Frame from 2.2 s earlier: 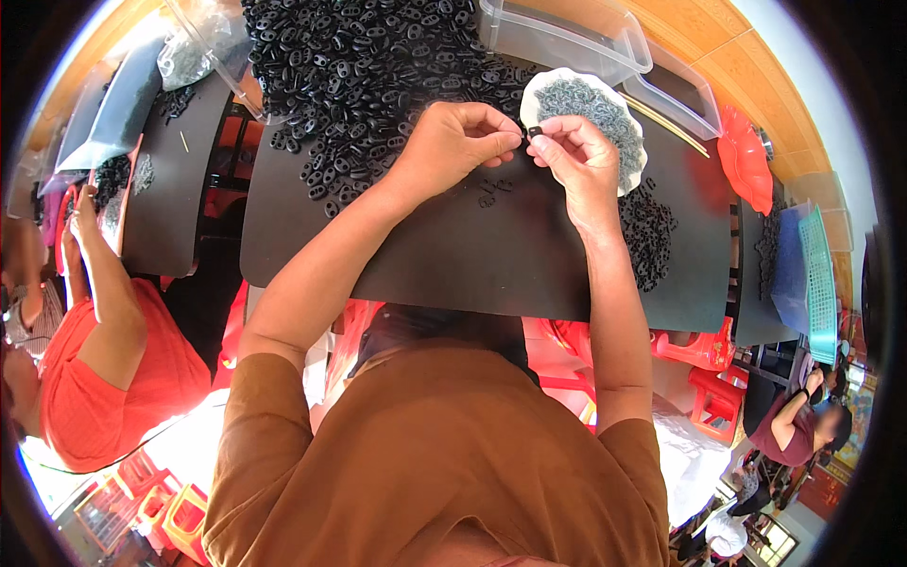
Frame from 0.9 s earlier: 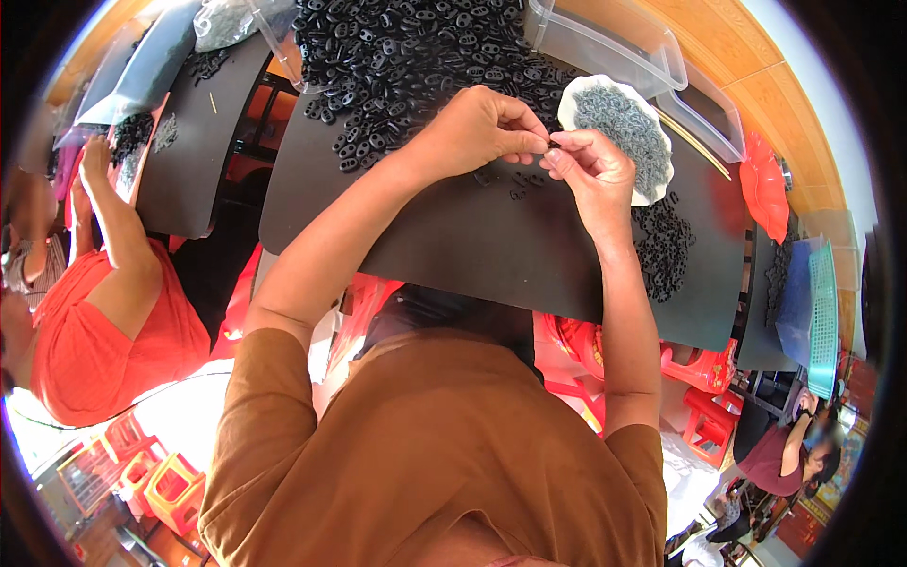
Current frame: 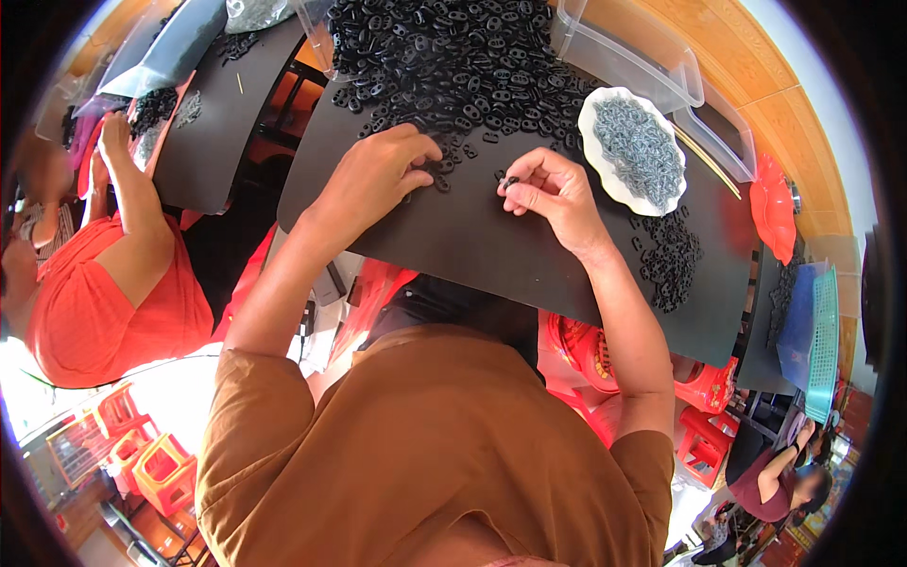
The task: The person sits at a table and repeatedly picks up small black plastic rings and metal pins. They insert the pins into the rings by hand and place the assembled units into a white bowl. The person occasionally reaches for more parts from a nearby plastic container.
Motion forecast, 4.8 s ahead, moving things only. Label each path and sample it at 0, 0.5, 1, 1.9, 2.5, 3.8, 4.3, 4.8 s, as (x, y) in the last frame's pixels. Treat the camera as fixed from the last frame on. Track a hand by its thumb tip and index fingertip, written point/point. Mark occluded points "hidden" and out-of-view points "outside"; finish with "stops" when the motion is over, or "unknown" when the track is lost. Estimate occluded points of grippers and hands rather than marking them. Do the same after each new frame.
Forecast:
small black plastic clip insert: (510, 181) (526, 167) (531, 163) (570, 148) (565, 149) (523, 168) (527, 183) (525, 183)
black oval plastic ring: hidden hidden hidden (554, 123) (551, 136) (521, 166) (525, 183) (523, 182)
left hand: (425, 177)/(432, 154) (442, 165)/(445, 151) (438, 159)/(449, 146) (546, 124)/(556, 111) (542, 137)/(552, 124) (513, 166)/(519, 162) (517, 180)/(525, 174) (519, 182)/(524, 174)
right hand: (510, 189)/(511, 181) (525, 172)/(528, 166) (531, 171)/(531, 161) (565, 151)/(570, 146) (564, 153)/(568, 149) (519, 176)/(532, 168) (528, 192)/(537, 186) (529, 193)/(534, 182)

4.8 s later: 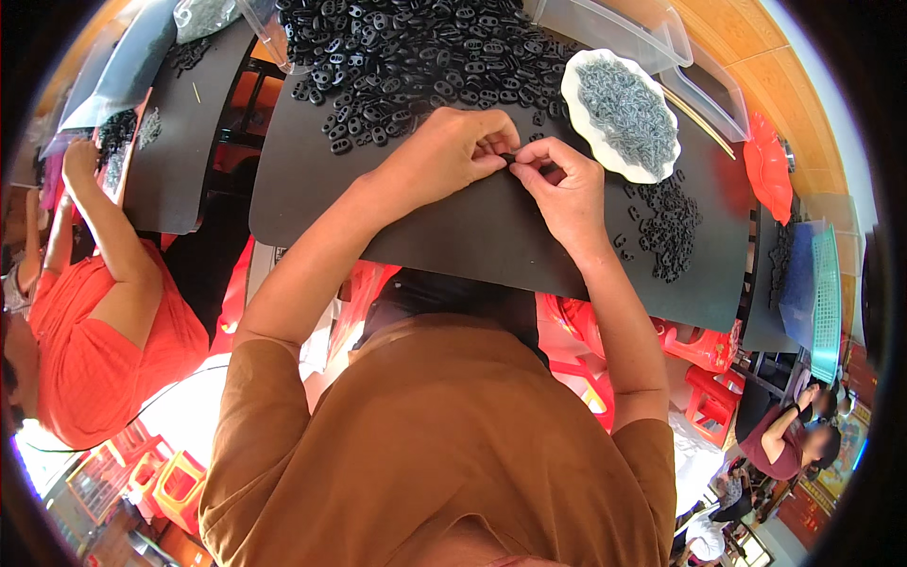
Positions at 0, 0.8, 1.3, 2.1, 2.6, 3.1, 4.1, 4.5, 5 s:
small black plastic clip insert: hidden hidden hidden hidden hidden (538, 122) (554, 119) (553, 121) (562, 118)
left hand: (503, 159)/(508, 149) (495, 162)/(500, 156) (491, 160)/(498, 155) (484, 132)/(489, 119) (518, 129)/(521, 115) (534, 129)/(537, 122) (545, 123)/(552, 120) (548, 125)/(554, 115) (558, 118)/(559, 120)
right hand: (515, 168)/(520, 157) (516, 169)/(521, 169) (513, 168)/(519, 169) (626, 45)/(629, 37) (592, 108)/(593, 102) (609, 119)/(608, 115) (567, 118)/(569, 103) (554, 117)/(556, 104) (565, 116)/(572, 111)

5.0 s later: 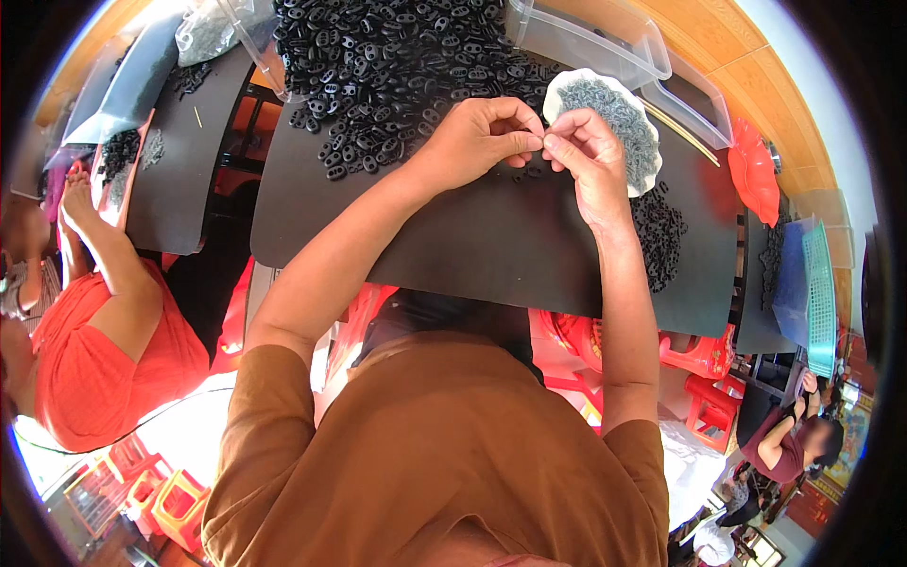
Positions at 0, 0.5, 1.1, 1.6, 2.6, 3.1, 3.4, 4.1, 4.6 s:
small black plastic clip insert: (544, 140) (546, 144) (564, 135) (556, 137) (542, 140) (553, 132) stops
left hand: (540, 140)/(541, 142) (541, 142)/(543, 140) (562, 130)/(563, 129) (553, 136)/(558, 133) (540, 137)/(548, 134) (546, 135)/(549, 127) (543, 135)/(546, 115) (544, 141)/(540, 127) (543, 136)/(540, 123)
right hand: (547, 138)/(554, 133) (549, 135)/(560, 139) (572, 133)/(575, 127) (605, 143)/(605, 138) (577, 134)/(585, 138) (568, 131)/(567, 125) (562, 132)/(560, 128) (555, 139)/(552, 137) (559, 135)/(558, 132)

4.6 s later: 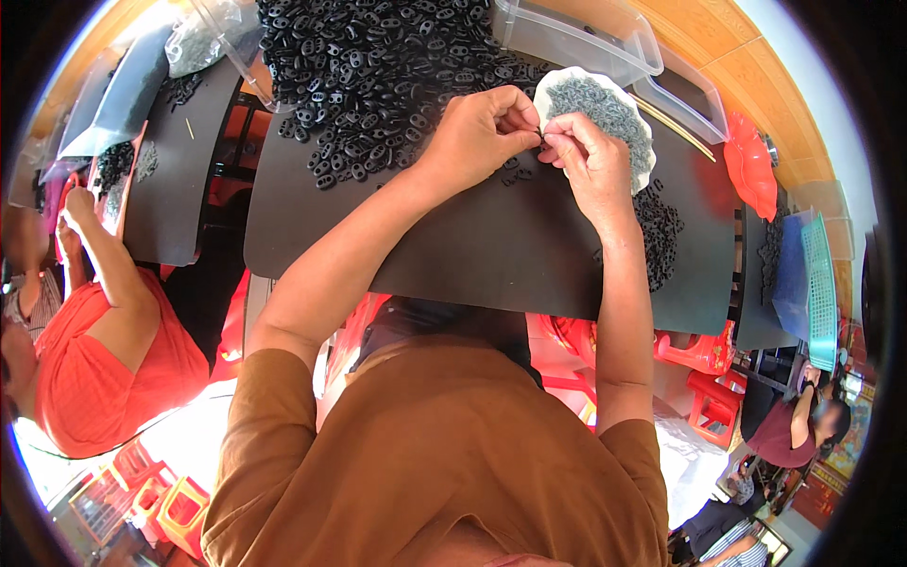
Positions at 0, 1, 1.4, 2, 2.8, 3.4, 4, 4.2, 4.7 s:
small black plastic clip insert: (541, 137) (483, 177) (477, 183) (474, 179) (483, 162) (496, 152) (504, 143) (504, 143) (496, 147)
left hand: (533, 137)/(530, 125) (387, 173)/(388, 162) (421, 173)/(420, 157) (420, 126)/(426, 111) (477, 136)/(487, 120) (482, 142)/(492, 130) (479, 133)/(491, 122) (480, 136)/(495, 124) (486, 141)/(491, 135)
right hand: (550, 135)/(549, 133) (484, 185)/(491, 179) (478, 188)/(482, 182) (475, 184)/(480, 180) (485, 169)/(487, 166) (496, 158)/(501, 155) (503, 151)/(505, 147) (502, 152)/(505, 147) (495, 157)/(499, 151)

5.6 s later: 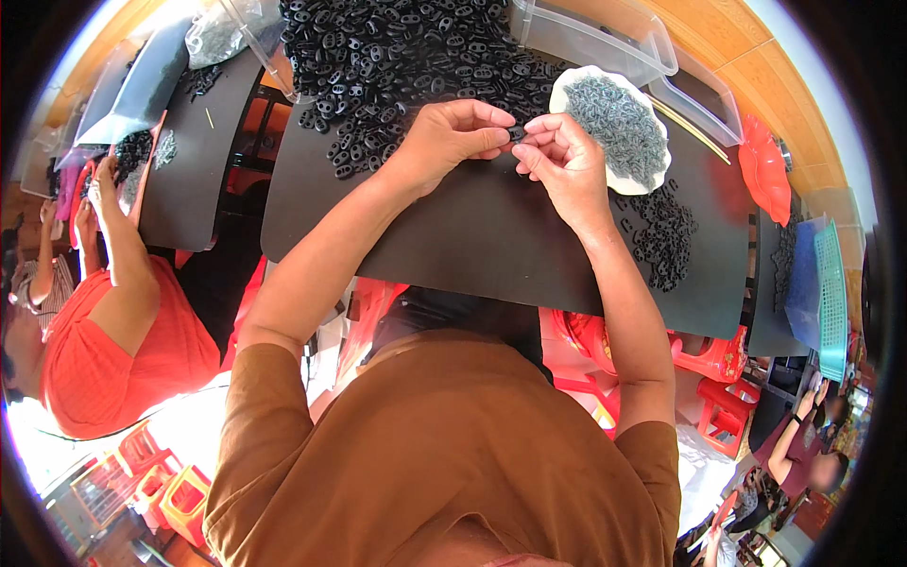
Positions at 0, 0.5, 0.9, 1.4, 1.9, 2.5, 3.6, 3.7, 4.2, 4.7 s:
small black plastic clip insert: (522, 136) (517, 159) (520, 177) (517, 181) hidden hidden hidden hidden hidden hidden
black oval plastic ring: (516, 135) (515, 158) (517, 176) (514, 181) (512, 182) (516, 178) hidden hidden hidden hidden
left hand: (502, 135)/(507, 122) (504, 158)/(510, 153) (506, 178)/(511, 170) (502, 180)/(509, 175) (505, 181)/(508, 175) (504, 180)/(509, 172) (428, 139)/(431, 130) (417, 145)/(417, 135) (559, 116)/(561, 107) (576, 114)/(572, 110)
right hand: (515, 149)/(525, 132) (512, 170)/(519, 152) (510, 180)/(522, 165) (517, 191)/(524, 177) (521, 187)/(527, 184) (522, 186)/(528, 182) (494, 164)/(486, 146) (495, 164)/(488, 149) (489, 179)/(491, 167) (486, 182)/(484, 169)

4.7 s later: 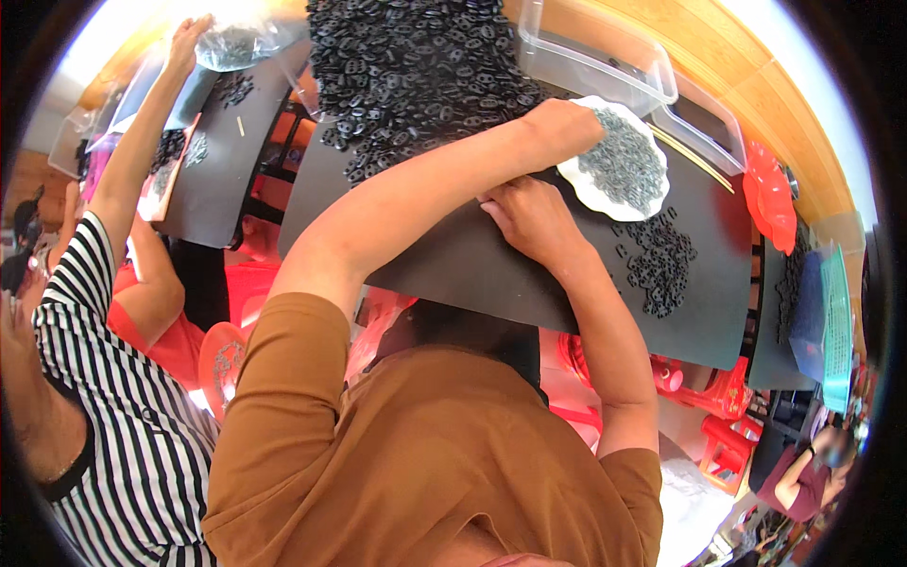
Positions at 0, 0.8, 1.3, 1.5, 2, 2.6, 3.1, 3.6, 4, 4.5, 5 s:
small black plastic clip insert: hidden hidden (538, 144) (538, 143) (536, 142) (531, 143) (530, 144) (530, 145) (527, 147) (524, 152) (516, 154)
small metal spring pin: hidden hidden hidden hidden hidden hidden hidden (527, 142) (517, 145) (516, 150) (509, 153)
left hand: (578, 144)/(576, 140) (524, 110)/(525, 105) (523, 141)/(521, 134) (521, 140)/(521, 131) (525, 144)/(523, 137) (520, 144)/(525, 138) (519, 145)/(521, 140) (519, 147)/(524, 138) (411, 163)/(413, 152) (427, 164)/(433, 151) (481, 148)/(494, 133)
right hand: (488, 205)/(486, 193) (513, 177)/(510, 166) (540, 150)/(541, 139) (540, 147)/(542, 139) (539, 148)/(541, 142) (531, 147)/(534, 142) (531, 149)/(536, 146) (530, 149)/(534, 145) (527, 151)/(524, 140) (525, 154)/(522, 146) (518, 157)/(518, 150)

